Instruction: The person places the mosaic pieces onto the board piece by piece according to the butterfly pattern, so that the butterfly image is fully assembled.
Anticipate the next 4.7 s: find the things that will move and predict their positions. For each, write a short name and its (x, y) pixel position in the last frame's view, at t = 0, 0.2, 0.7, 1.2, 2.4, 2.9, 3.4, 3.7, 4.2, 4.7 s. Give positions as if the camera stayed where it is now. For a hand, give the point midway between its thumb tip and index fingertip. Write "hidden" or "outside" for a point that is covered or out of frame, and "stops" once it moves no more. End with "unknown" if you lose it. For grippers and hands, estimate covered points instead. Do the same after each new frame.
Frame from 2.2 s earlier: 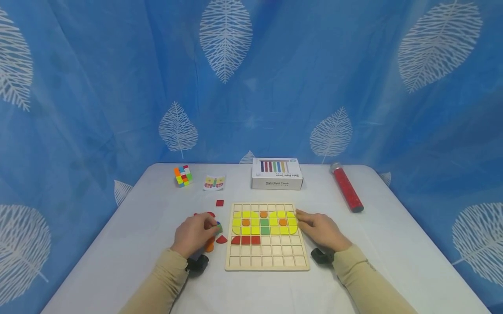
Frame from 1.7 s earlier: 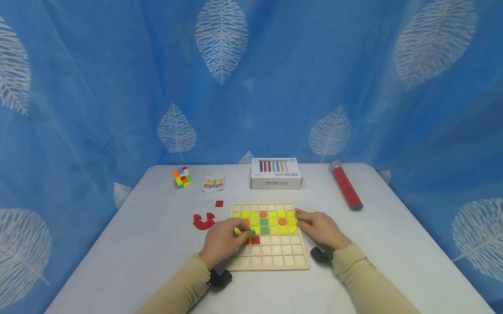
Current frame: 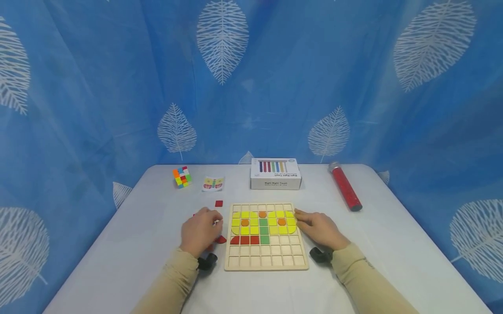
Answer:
red square tile: (210, 223) (210, 223) (209, 222) (225, 221) (275, 240) stops
red square tile: (219, 203) (219, 203) (219, 203) (219, 203) (219, 203) (219, 203) (219, 203) (218, 206) (216, 210) (213, 213)
left hand: (224, 225) (209, 228) (210, 227) (225, 222) (276, 237) (201, 224) (203, 215) (223, 209) (220, 213) (218, 216)

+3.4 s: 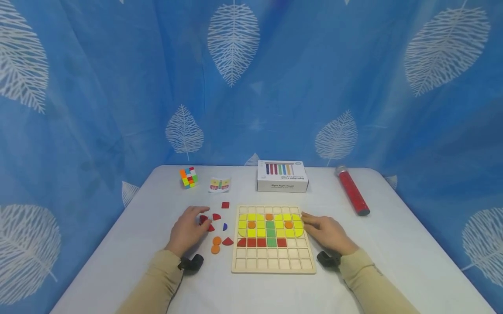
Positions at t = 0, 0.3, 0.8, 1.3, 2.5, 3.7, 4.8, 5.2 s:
red square tile: (225, 205) (224, 208) (223, 212) (220, 214) (293, 241) stops
red quarter-circle tile: (216, 216) (216, 216) (216, 216) (216, 216) (216, 216) (216, 216) (215, 220) (238, 220)
left hand: (210, 216) (229, 211) (226, 215) (224, 218) (298, 238) (255, 223) (216, 218) (239, 217)

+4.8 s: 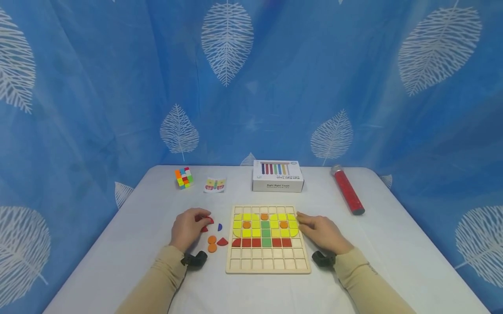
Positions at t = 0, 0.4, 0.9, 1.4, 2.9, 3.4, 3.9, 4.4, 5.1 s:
red quarter-circle tile: (210, 221) (233, 221) (295, 239) stops
red quarter-circle tile: (199, 219) (199, 219) (199, 219) (199, 219) (199, 219) (199, 219) (198, 219) (219, 226) (236, 253)
left hand: (211, 219) (234, 218) (297, 235) (299, 239) (196, 216) (199, 220) (199, 220) (220, 231) (233, 256)

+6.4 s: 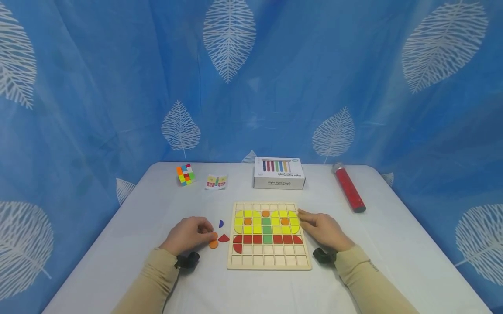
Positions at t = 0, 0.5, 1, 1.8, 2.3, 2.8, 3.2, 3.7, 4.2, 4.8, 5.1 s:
orange round tile: (214, 235) (217, 236) (220, 233) (248, 249) stops
red quarter-circle tile: (223, 238) (223, 238) (223, 238) (223, 238) (223, 238) (224, 237) (230, 232) (255, 246) (259, 249) stops
left hand: (215, 237) (217, 238) (223, 235) (251, 249) (227, 244) (225, 242) (233, 239) (259, 254) (265, 257) stops

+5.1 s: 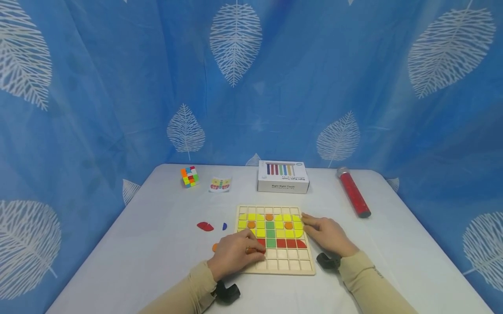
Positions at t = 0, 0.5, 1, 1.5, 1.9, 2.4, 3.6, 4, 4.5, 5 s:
blue semicircle tile: (225, 226) (225, 226) (225, 225) (227, 223) (230, 224) (268, 252) stops
left hand: (267, 257) (256, 239) (225, 230) (227, 228) (229, 228) (268, 255) (267, 244) (205, 222) (212, 233) (216, 232)

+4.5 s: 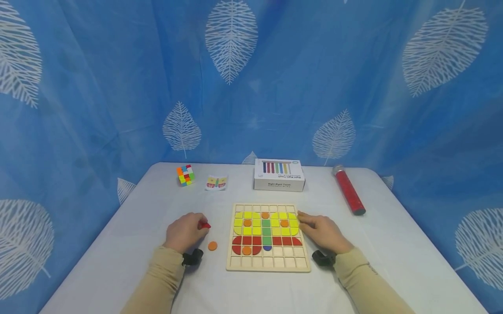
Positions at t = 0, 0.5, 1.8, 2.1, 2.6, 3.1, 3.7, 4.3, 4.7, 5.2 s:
red quarter-circle tile: (206, 226) (209, 224) (276, 250) (278, 251) (279, 251) (277, 250) (277, 250) (277, 250) (277, 250) hidden
orange round tile: (213, 246) (213, 246) (213, 246) (213, 246) (213, 246) (213, 246) (213, 246) (241, 245) (260, 244) (283, 250)
left hand: (207, 231) (212, 230) (277, 249) (280, 250) (281, 254) (267, 238) (213, 234) (222, 241) (262, 244) (285, 249)

